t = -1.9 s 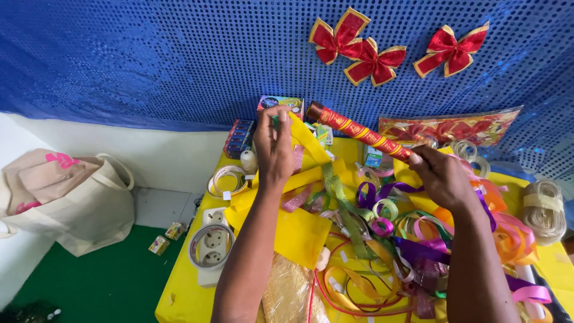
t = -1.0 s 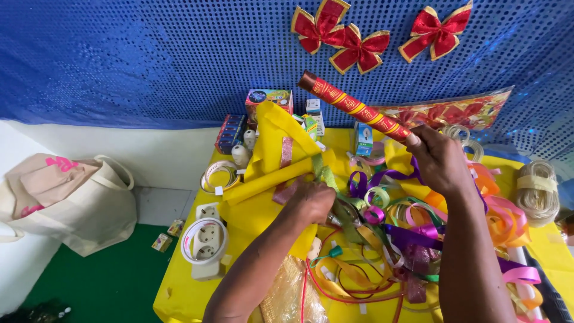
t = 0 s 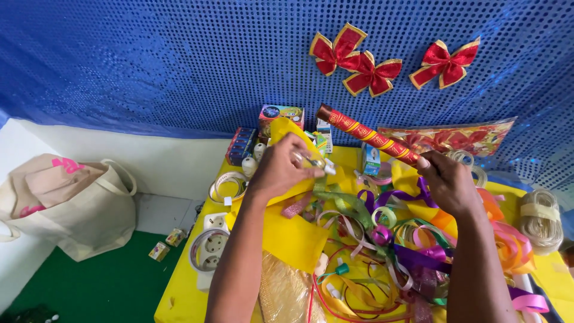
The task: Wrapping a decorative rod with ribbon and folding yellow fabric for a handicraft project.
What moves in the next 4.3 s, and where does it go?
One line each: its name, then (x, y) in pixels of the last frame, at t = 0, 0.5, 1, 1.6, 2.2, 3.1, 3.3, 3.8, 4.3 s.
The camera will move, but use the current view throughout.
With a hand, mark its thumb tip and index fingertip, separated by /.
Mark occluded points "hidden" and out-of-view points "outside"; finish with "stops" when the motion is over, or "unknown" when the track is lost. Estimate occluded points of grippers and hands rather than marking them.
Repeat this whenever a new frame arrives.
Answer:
red and gold ribbon-wrapped rod: (371, 137) (364, 146) (356, 152) (352, 154) (343, 157) stops
clear candle light bulb: (311, 162) (274, 130) (280, 134) (278, 127) (271, 122) stops
left hand: (318, 175)/(304, 153) (287, 138)/(261, 110) (293, 146)/(271, 108) (285, 133)/(274, 111) (258, 126)/(264, 107) (260, 128)/(265, 111) (261, 127)/(264, 112) (263, 127)/(261, 111) (261, 128)/(266, 115)
right hand: (422, 163)/(420, 162) (416, 167)/(414, 166) (408, 171)/(407, 169) (399, 175)/(397, 177) (383, 187)/(382, 180) (388, 184)/(385, 180) stops

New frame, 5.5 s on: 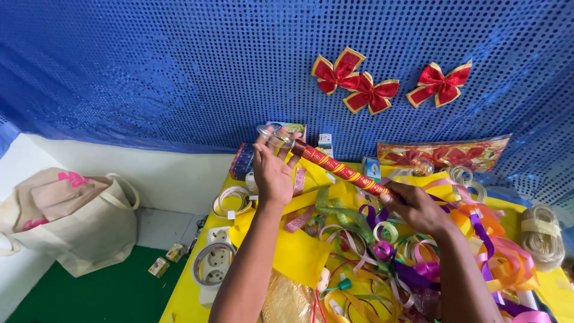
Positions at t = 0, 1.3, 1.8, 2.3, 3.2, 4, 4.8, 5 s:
red and gold ribbon-wrapped rod: (343, 170) (336, 174) (335, 171) (332, 172) (344, 152) (366, 130) (362, 131) (358, 132)
clear candle light bulb: (275, 135) (268, 139) (269, 135) (264, 137) (280, 99) (361, 51) (373, 71) (365, 73)
purple satin ribbon: (380, 214) (380, 214) (380, 214) (380, 214) (380, 214) (370, 190) (368, 211) (360, 175)
left hand: (258, 144)/(268, 126) (260, 142)/(267, 124) (247, 145)/(265, 124) (251, 144)/(267, 124) (374, 179)/(352, 151) (374, 150)/(362, 130) (361, 151)/(357, 133) (359, 152)/(354, 136)
right hand: (386, 198)/(382, 205) (379, 200)/(381, 215) (378, 196)/(380, 216) (378, 194)/(380, 215) (383, 187)/(376, 199) (368, 198)/(370, 196) (355, 182)/(353, 180) (357, 183)/(356, 182)

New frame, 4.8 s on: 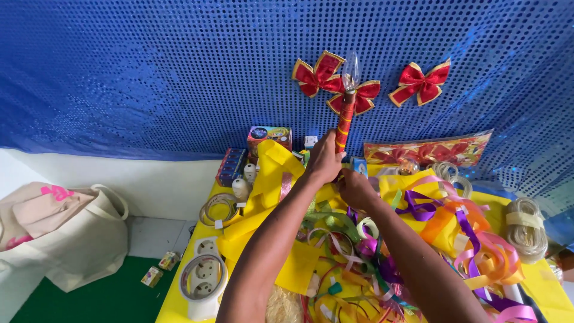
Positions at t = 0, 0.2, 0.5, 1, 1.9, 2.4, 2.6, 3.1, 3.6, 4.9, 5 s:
red and gold ribbon-wrapped rod: (343, 133) (340, 134) (340, 137) (338, 138) (337, 135) (336, 136) (337, 136) (336, 135) (345, 131) (346, 167) (346, 167)
clear candle light bulb: (351, 73) (343, 75) (344, 79) (341, 79) (340, 78) (339, 78) (341, 78) (342, 80) (354, 69) (357, 101) (357, 101)
rolled yellow fabric sheet: (253, 223) (253, 223) (253, 223) (253, 223) (253, 223) (253, 223) (253, 223) (253, 223) (253, 223) (298, 229) (300, 224)
purple satin ribbon: (352, 213) (341, 178) (342, 191) (343, 190) (346, 181) (341, 190) (341, 192) (344, 196) (361, 209) hidden hidden
left hand: (343, 152)/(339, 135) (342, 153)/(337, 137) (342, 154)/(337, 139) (338, 156)/(333, 139) (338, 157)/(333, 141) (337, 155)/(332, 139) (338, 156)/(332, 139) (342, 154)/(324, 128) (346, 153)/(336, 128) (282, 214)/(278, 201) (282, 217)/(280, 201)
right hand: (340, 183)/(339, 181) (342, 184)/(341, 183) (363, 207)/(362, 203) (365, 209)/(363, 206) (368, 181)/(366, 177) (347, 183)/(346, 168) (350, 182)/(347, 173) (352, 193)/(344, 184) (381, 201)/(369, 187) (361, 268)/(348, 261) (360, 270)/(347, 265)

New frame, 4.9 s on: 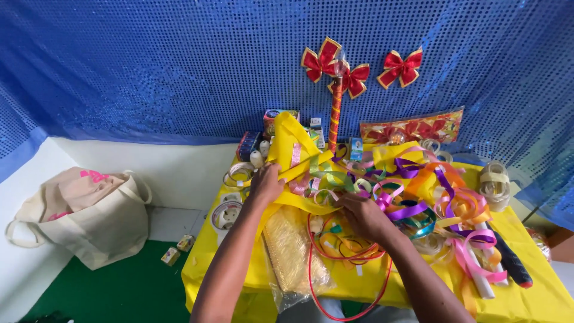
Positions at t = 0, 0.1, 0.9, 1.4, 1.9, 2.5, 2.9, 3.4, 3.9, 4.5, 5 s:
rolled yellow fabric sheet: (296, 170) (298, 170) (301, 160) (331, 147) (307, 174) (292, 176) (305, 184) (312, 187) (307, 189) stops
green glitter ribbon: (328, 175) (328, 175) (339, 178) (351, 192) (346, 196) (344, 198) (338, 194) stops
left hand: (283, 180)/(280, 171) (283, 184)/(281, 173) (305, 166)/(299, 153) (330, 156)/(334, 150) (325, 190)/(329, 180) (305, 176)/(306, 177) (317, 191)/(317, 183) (319, 196)/(313, 185) (312, 194)/(311, 183) (316, 195)/(316, 184) (313, 197)/(311, 184)
right hand: (345, 211)/(335, 208) (344, 213)/(335, 211) (354, 188)/(358, 178) (354, 192)/(356, 186) (345, 210)/(339, 211) (351, 203)/(356, 189) (344, 214)/(342, 205) (353, 207)/(354, 213) (344, 218)/(345, 202) (354, 207)/(355, 213) (351, 215)/(347, 201)

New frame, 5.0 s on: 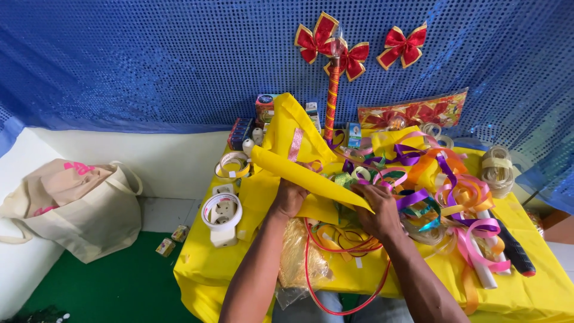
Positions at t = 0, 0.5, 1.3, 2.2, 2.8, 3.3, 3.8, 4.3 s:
rolled yellow fabric sheet: (312, 179) (310, 182) (312, 187) (314, 176) (309, 183) (308, 182) (309, 179) (325, 173)
left hand: (315, 184)/(313, 169) (315, 184)/(310, 167) (312, 178)/(305, 165) (306, 173)/(303, 162) (305, 172)/(300, 158) (304, 172)/(302, 162) (304, 173)/(305, 167) (307, 174)/(307, 169)
right hand: (356, 202)/(352, 188) (357, 210)/(352, 191) (350, 216)/(351, 191) (354, 200)/(352, 191) (347, 205)/(353, 190) (346, 212)/(351, 189) (354, 207)/(355, 185) (384, 188)/(369, 188)

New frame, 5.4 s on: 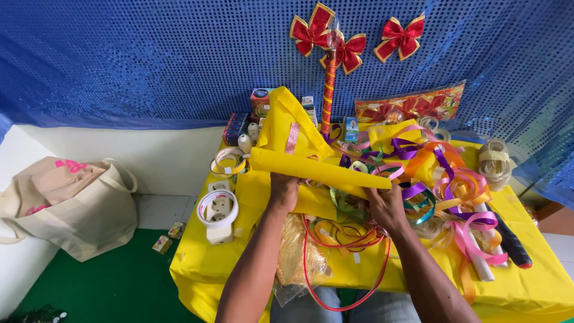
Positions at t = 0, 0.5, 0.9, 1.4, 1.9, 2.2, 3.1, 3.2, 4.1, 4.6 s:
rolled yellow fabric sheet: (319, 170) (310, 172) (314, 173) (306, 166) (305, 168) (303, 168) (306, 172) (304, 172) (306, 173) (311, 173)
left hand: (303, 168)/(298, 159) (298, 167)/(294, 159) (296, 165)/(291, 157) (289, 162)/(283, 155) (297, 165)/(286, 157) (293, 163)/(284, 159) (291, 162)/(285, 156) (291, 162)/(285, 155) (291, 163)/(286, 151) (297, 168)/(292, 156)
right hand: (366, 181)/(356, 183) (361, 187)/(352, 202) (371, 189)/(362, 196) (374, 176)/(371, 186) (360, 187)/(357, 187) (362, 185)/(360, 183) (369, 182)/(366, 182) (367, 183)/(364, 183) (372, 181)/(368, 181) (374, 178)/(381, 165)

